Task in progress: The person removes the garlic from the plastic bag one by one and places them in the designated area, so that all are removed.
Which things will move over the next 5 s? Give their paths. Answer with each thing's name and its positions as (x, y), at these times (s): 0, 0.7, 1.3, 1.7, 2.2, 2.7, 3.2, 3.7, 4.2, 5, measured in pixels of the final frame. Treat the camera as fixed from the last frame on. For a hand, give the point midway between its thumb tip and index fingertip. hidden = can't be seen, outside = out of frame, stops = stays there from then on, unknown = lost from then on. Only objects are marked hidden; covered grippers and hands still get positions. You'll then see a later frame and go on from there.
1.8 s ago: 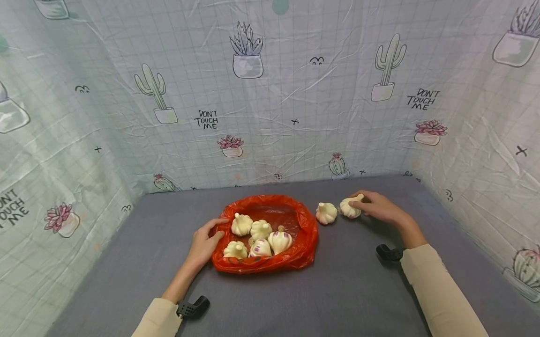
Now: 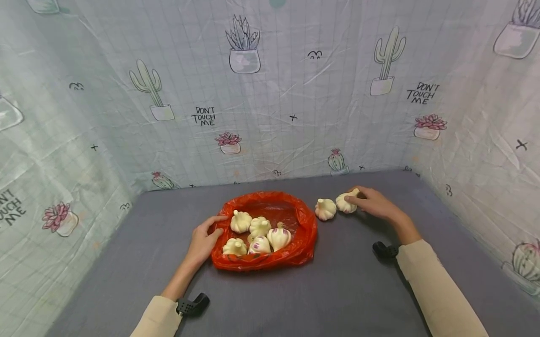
right hand: (344, 197) (343, 196) (343, 196) (343, 196) (339, 196) (338, 197) (337, 196) (342, 200) (343, 208) (345, 207)

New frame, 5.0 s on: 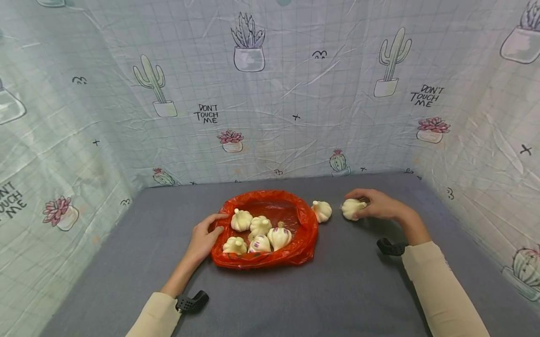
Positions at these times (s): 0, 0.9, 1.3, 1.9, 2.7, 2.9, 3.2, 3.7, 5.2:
white garlic bulb with purple streaks: (279, 238) (279, 238) (279, 238) (279, 238) (279, 238) (280, 238) (281, 236) (283, 235) (306, 202)
right hand: (347, 208) (348, 205) (349, 202) (335, 190) (272, 232) (271, 238) (273, 241) (278, 245) (299, 208)

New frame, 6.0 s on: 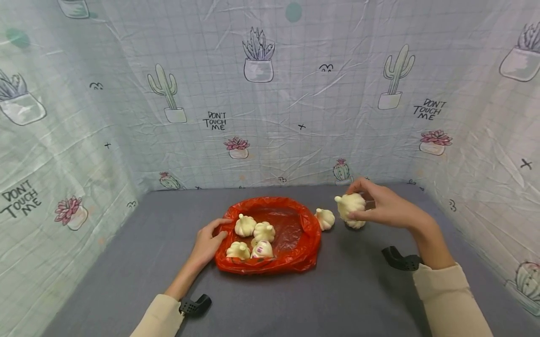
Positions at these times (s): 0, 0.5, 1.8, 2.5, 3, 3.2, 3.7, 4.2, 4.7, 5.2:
white garlic bulb with purple streaks: (351, 207) (370, 197) (397, 197) (394, 200) (392, 202) (391, 205) (390, 208) (389, 209) (388, 210) (386, 212)
right hand: (346, 207) (364, 198) (390, 194) (388, 195) (386, 197) (385, 199) (382, 202) (382, 204) stops

